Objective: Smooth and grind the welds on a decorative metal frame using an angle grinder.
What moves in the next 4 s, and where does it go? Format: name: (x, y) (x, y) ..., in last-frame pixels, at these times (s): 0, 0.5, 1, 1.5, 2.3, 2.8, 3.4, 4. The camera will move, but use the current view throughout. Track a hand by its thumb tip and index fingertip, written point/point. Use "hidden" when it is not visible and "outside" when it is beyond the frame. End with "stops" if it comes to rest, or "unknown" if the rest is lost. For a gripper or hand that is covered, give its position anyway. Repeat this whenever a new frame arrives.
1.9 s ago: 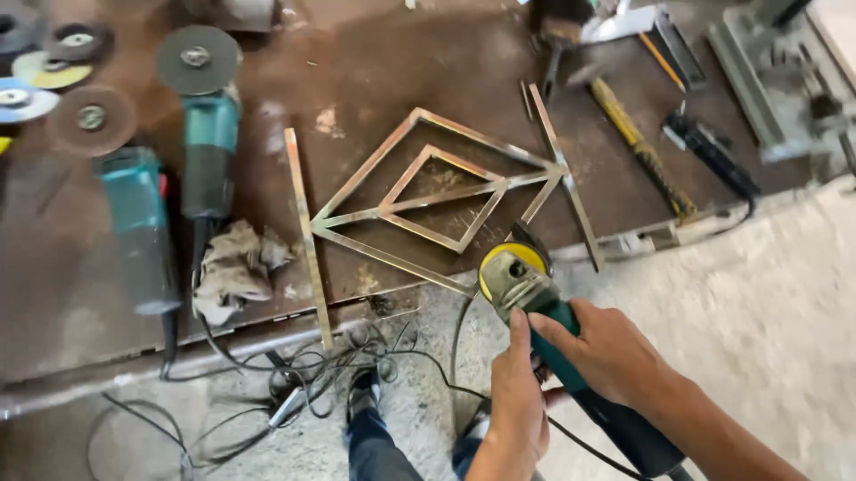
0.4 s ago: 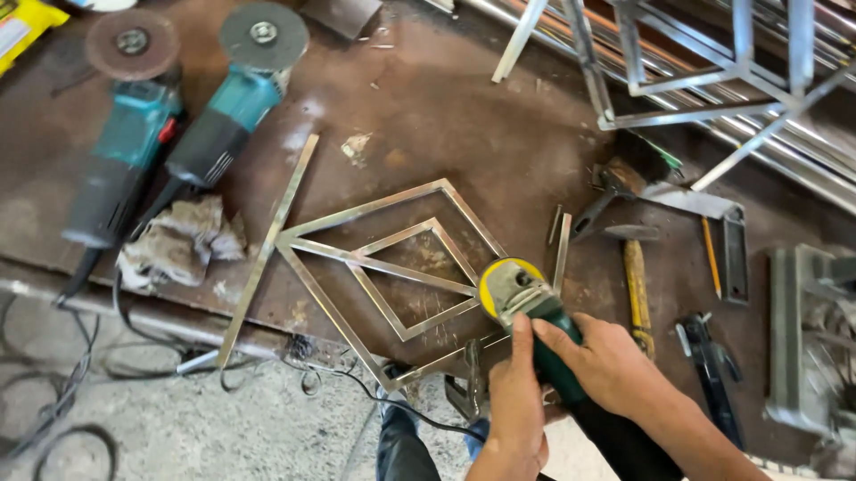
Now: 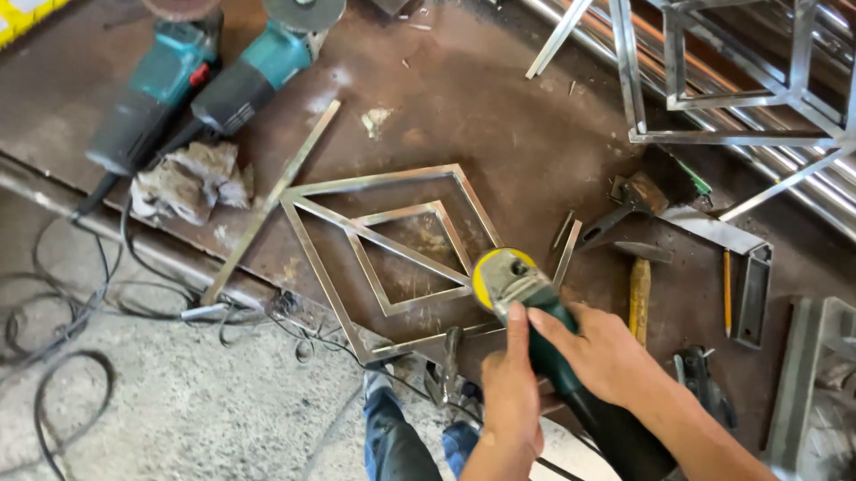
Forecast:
green angle grinder with yellow disc: (559, 351) (567, 339) (566, 376) (549, 396) (520, 399) (522, 393) (518, 383) (519, 372)
left hand: (512, 313)/(553, 347) (509, 328)/(552, 336) (532, 342)/(547, 382) (525, 361)/(539, 404) (505, 359)/(511, 407) (516, 342)/(515, 403) (499, 335)/(522, 386) (503, 322)/(516, 383)
right hand: (541, 323)/(563, 344) (544, 328)/(573, 334) (562, 345)/(563, 374) (555, 376)/(552, 398) (531, 377)/(524, 404) (537, 366)/(515, 398) (522, 358)/(514, 388) (525, 345)/(518, 376)

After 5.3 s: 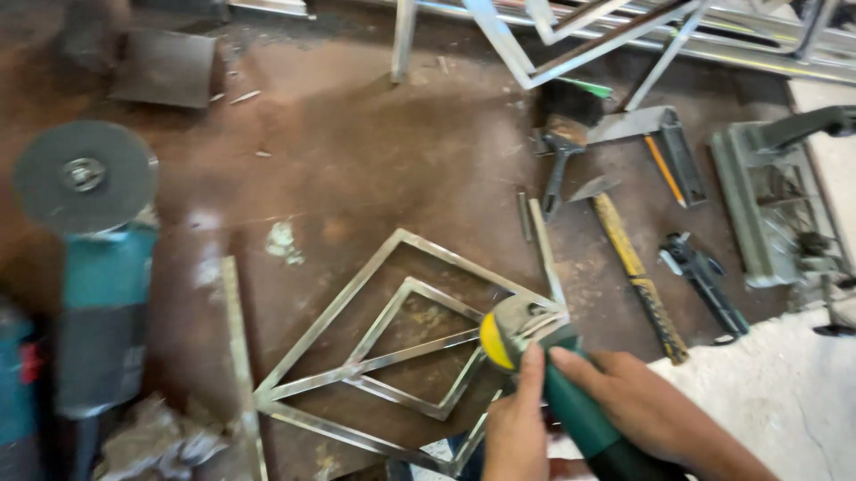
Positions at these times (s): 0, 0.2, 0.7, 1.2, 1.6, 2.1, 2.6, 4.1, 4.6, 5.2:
green angle grinder with yellow disc: (572, 398) (607, 400) (647, 384) (652, 372) (641, 371) (631, 375) (629, 360) (613, 302) (612, 307) (606, 295)
left hand: (532, 352)/(565, 389) (575, 360)/(591, 407) (622, 334)/(631, 386) (626, 327)/(632, 379) (618, 329)/(627, 383) (604, 333)/(617, 384) (602, 328)/(618, 375) (576, 323)/(599, 304) (577, 324)/(594, 303) (574, 317)/(591, 299)
right hand: (562, 361)/(572, 400) (604, 372)/(603, 410) (644, 349)/(650, 395) (644, 337)/(649, 381) (636, 339)/(645, 381) (626, 343)/(635, 385) (625, 337)/(633, 362) (588, 302)/(605, 291) stops

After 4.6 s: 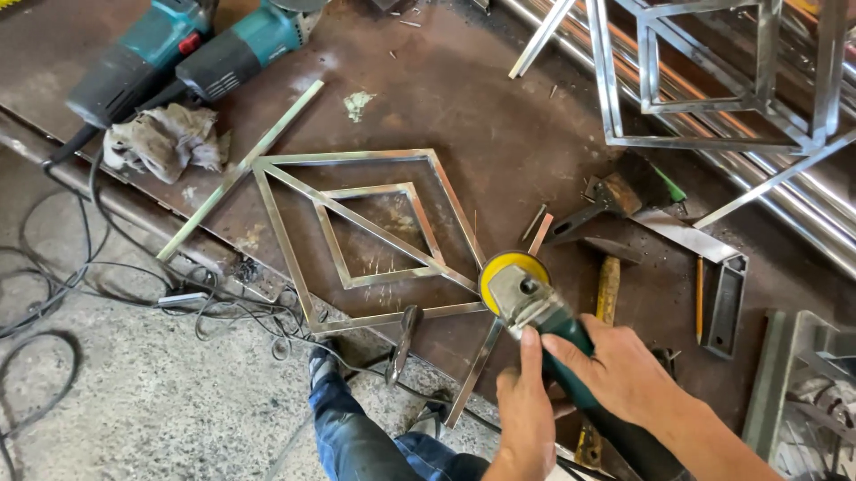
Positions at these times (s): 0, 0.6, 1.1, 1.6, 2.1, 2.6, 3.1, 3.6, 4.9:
green angle grinder with yellow disc: (572, 363) (577, 353) (573, 361) (592, 366) (604, 377) (589, 375) (592, 398) (568, 397) (551, 398)
left hand: (526, 331)/(562, 355) (530, 331)/(563, 355) (527, 334)/(564, 361) (550, 335)/(578, 366) (567, 331)/(586, 379) (553, 336)/(576, 386) (562, 347)/(583, 408) (543, 342)/(563, 407) (544, 354)/(538, 414)
right hand: (555, 342)/(579, 358) (560, 343)/(584, 357) (558, 345)/(582, 359) (580, 351)/(592, 359) (593, 350)/(598, 362) (583, 353)/(593, 373) (585, 358)/(589, 393) (567, 356)/(568, 405) (561, 367)/(547, 410)

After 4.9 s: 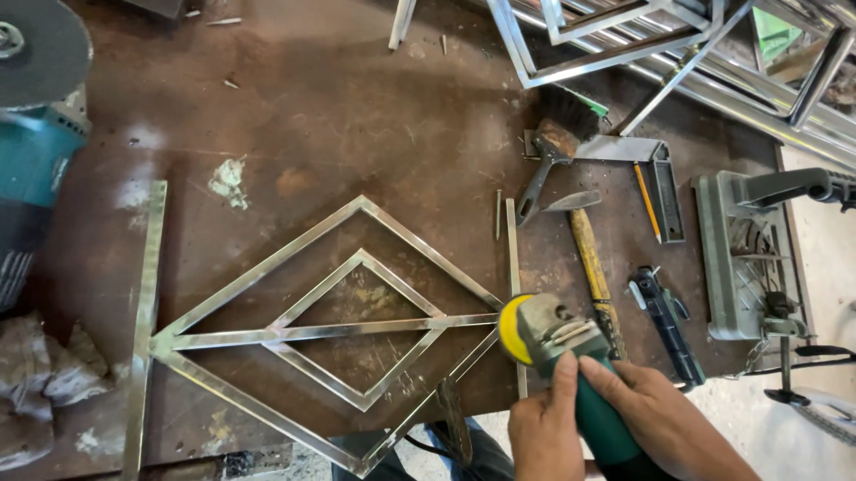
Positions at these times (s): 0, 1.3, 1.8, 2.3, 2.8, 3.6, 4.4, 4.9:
green angle grinder with yellow disc: (595, 401) (605, 349) (596, 344) (589, 340) (590, 339) (588, 329) (438, 344) (314, 348)
left hand: (569, 363)/(588, 419) (569, 358)/(592, 359) (558, 359)/(582, 352) (554, 361)/(569, 350) (552, 362)/(571, 349) (554, 331)/(570, 348) (359, 355)/(409, 338) (213, 361)/(300, 339)
right hand: (591, 369)/(592, 408) (586, 343)/(594, 335) (574, 337)/(588, 323) (568, 338)/(588, 327) (566, 335)/(582, 322) (578, 324)/(583, 320) (406, 326)/(435, 326) (279, 327)/(335, 322)

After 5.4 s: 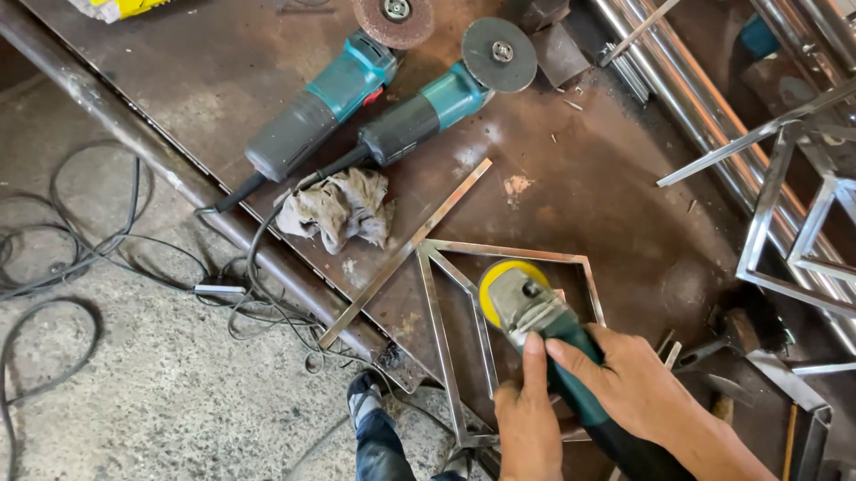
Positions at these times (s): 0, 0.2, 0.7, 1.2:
green angle grinder with yellow disc: (572, 370) (571, 367) (643, 369) (674, 385)
left hand: (534, 341)/(559, 367) (529, 335)/(559, 367) (605, 329)/(626, 372) (639, 336)/(652, 375)
right hand: (563, 353)/(579, 366) (559, 348)/(581, 363) (626, 340)/(638, 358) (654, 341)/(668, 378)

